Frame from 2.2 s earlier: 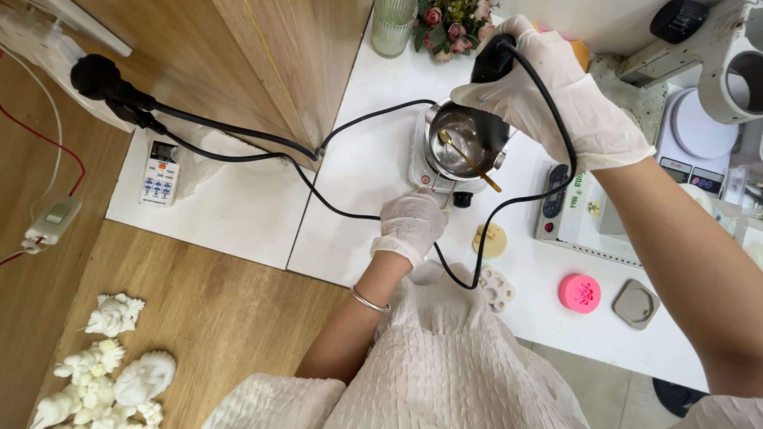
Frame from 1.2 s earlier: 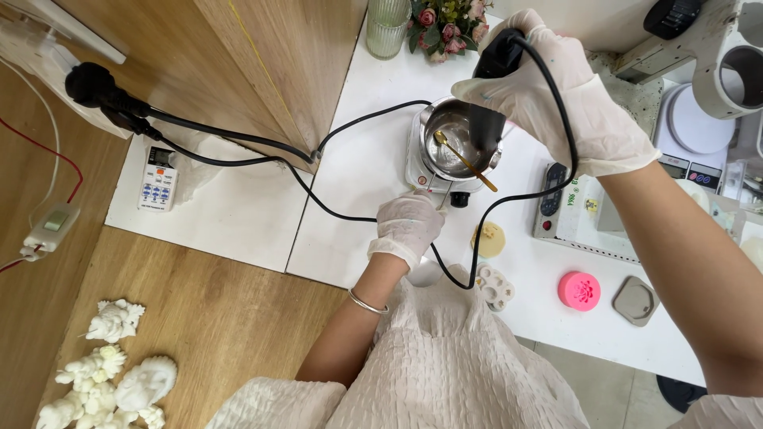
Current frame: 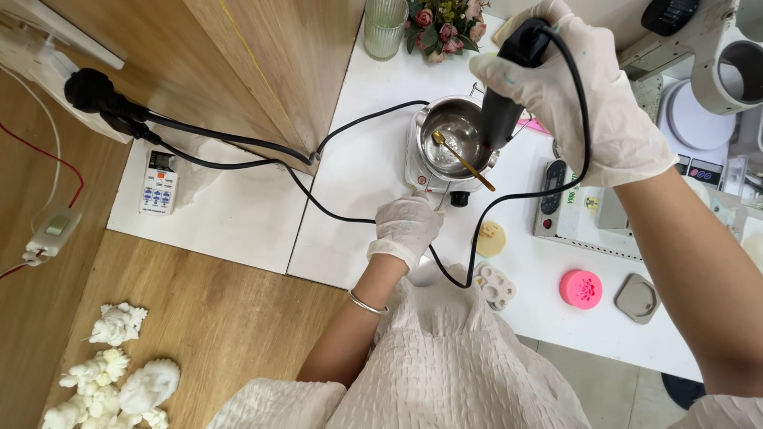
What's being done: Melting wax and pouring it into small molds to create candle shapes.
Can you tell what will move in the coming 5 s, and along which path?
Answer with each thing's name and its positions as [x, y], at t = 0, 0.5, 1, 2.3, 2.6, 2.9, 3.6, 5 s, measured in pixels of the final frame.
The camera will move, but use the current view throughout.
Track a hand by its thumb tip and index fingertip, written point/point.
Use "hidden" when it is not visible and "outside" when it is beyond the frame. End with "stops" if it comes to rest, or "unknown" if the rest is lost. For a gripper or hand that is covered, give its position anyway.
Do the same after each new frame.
black heat gun with red nozzle: [510, 86] [557, 157] [349, 236] [339, 223] stops
long gold spoon: [464, 162] [464, 162] [464, 162] [532, 157] [528, 179] [522, 182] [524, 180] [531, 175]
left hand: [441, 213]/[419, 202] [450, 217]/[412, 208] [372, 263]/[352, 231] [439, 206]/[420, 203] [458, 199]/[452, 212] [458, 199]/[454, 211] [450, 193]/[444, 205] [449, 191]/[444, 201]
right hand: [480, 69]/[510, 43] [627, 157]/[626, 136] [376, 344]/[349, 299] [544, 200]/[543, 201] [533, 222]/[534, 225] [523, 231]/[525, 227] [537, 226]/[539, 215] [554, 213]/[555, 208]

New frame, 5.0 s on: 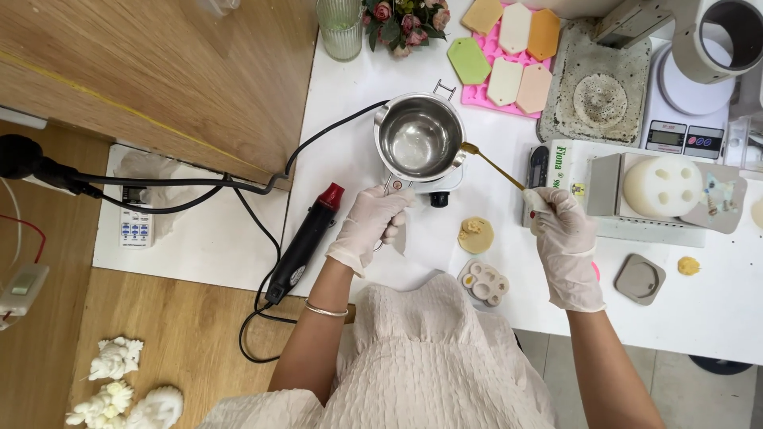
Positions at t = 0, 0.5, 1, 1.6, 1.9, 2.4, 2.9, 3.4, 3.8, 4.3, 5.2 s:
steel melting pot with wire handle: [420, 138] [422, 136] [417, 138] [414, 141] [420, 144] [438, 144] [441, 144] [439, 145] [440, 145] [435, 139] [437, 138]
long gold spoon: [495, 167] [497, 151] [485, 148] [490, 177] [484, 147] [476, 148] [468, 167] [468, 163] [459, 163] [473, 144] [473, 130]
left hand: [411, 193]/[409, 204] [411, 194]/[411, 199] [412, 197]/[411, 199] [408, 194]/[402, 201] [414, 200]/[410, 206] [423, 202]/[416, 204] [423, 205]/[416, 198] [423, 203]/[412, 203] [424, 203]/[413, 211] [412, 198]/[400, 199] [407, 187]/[390, 201]
right hand: [529, 202]/[530, 196] [534, 184]/[524, 196] [525, 172]/[529, 171] [532, 196]/[534, 201] [533, 163]/[531, 177] [506, 163]/[512, 166] [502, 177]/[509, 175] [496, 173]/[504, 173] [495, 176]/[495, 174] [501, 158]/[506, 159] [502, 129]/[501, 123]

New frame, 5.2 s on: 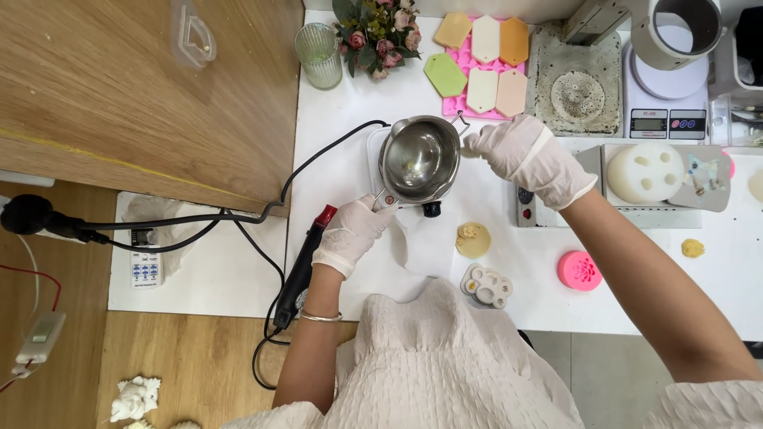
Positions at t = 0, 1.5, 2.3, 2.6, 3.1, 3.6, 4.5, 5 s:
steel melting pot with wire handle: [420, 158] [431, 167] [442, 162] [441, 162] [434, 166] [444, 169] [501, 268] [498, 265]
long gold spoon: [451, 148] [461, 179] [461, 186] [468, 178] [463, 182] [475, 184] [532, 288] [524, 288]
left hand: [397, 208]/[383, 222] [415, 220]/[392, 216] [422, 212]/[405, 212] [416, 215]/[400, 208] [413, 219]/[395, 220] [410, 230]/[398, 223] [450, 299]/[440, 297] [444, 297]/[435, 295]
right hand: [481, 143]/[480, 137] [500, 196]/[497, 191] [489, 203]/[488, 214] [499, 197]/[498, 197] [495, 203]/[493, 200] [511, 211]/[509, 201] [547, 311]/[551, 305] [547, 309]/[552, 301]

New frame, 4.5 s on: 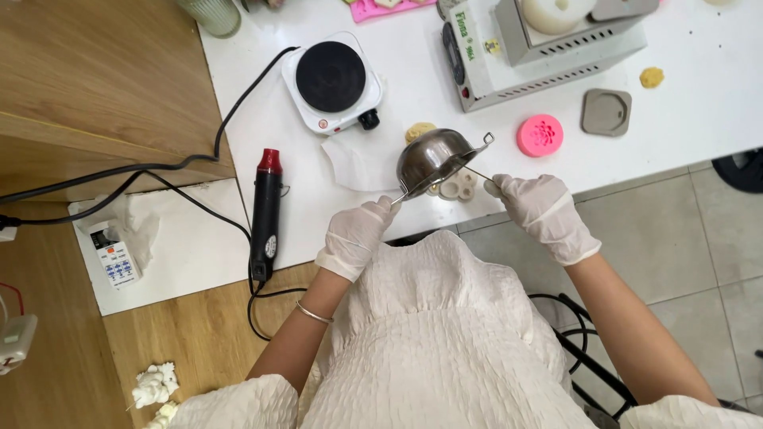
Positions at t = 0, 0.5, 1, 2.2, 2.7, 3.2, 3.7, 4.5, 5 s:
long gold spoon: [477, 173] [470, 176] [470, 172] [467, 179] [471, 177] [469, 183] [458, 187] [475, 170] [471, 179]

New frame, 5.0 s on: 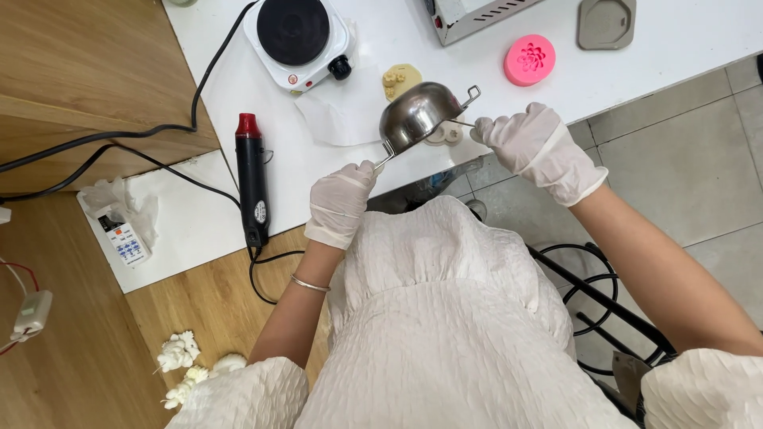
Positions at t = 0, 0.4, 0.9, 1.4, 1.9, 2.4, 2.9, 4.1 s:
steel melting pot with wire handle: [420, 116] [420, 115] [418, 116] [411, 111] [312, 48] [286, 34] [289, 30] [300, 20]
long gold spoon: [460, 124] [458, 126] [453, 139] [445, 141] [465, 110] [379, 29] [368, 17] [336, 8]
left hand: [372, 174]/[365, 176] [371, 173]/[365, 178] [371, 174]/[364, 178] [372, 172]/[363, 175] [317, 130]/[319, 144] [291, 102]/[296, 118] [286, 101]/[291, 105] [294, 83]/[302, 96]
right hand: [493, 128]/[493, 122] [494, 134]/[492, 125] [498, 149]/[497, 140] [492, 156]/[488, 144] [493, 151]/[501, 138] [402, 58]/[412, 64] [390, 27]/[400, 18] [328, 11]/[340, 15]

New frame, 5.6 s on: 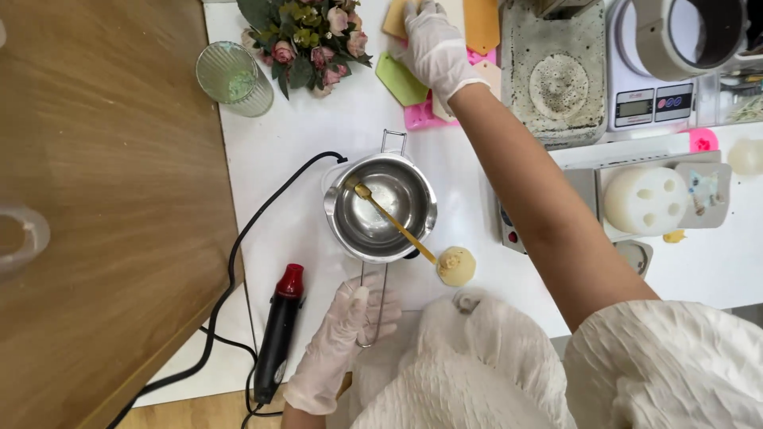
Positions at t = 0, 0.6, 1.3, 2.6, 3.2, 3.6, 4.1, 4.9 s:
tan hexagonal wax tablet: [399, 15] [416, 28] outside outside outside outside outside outside
left hand: [358, 288]/[382, 276] [307, 302]/[321, 274] outside/[495, 406] outside outside outside outside outside
right hand: [394, 47]/outside [433, 21]/[422, 20] [583, 424]/[568, 378] outside outside outside outside outside

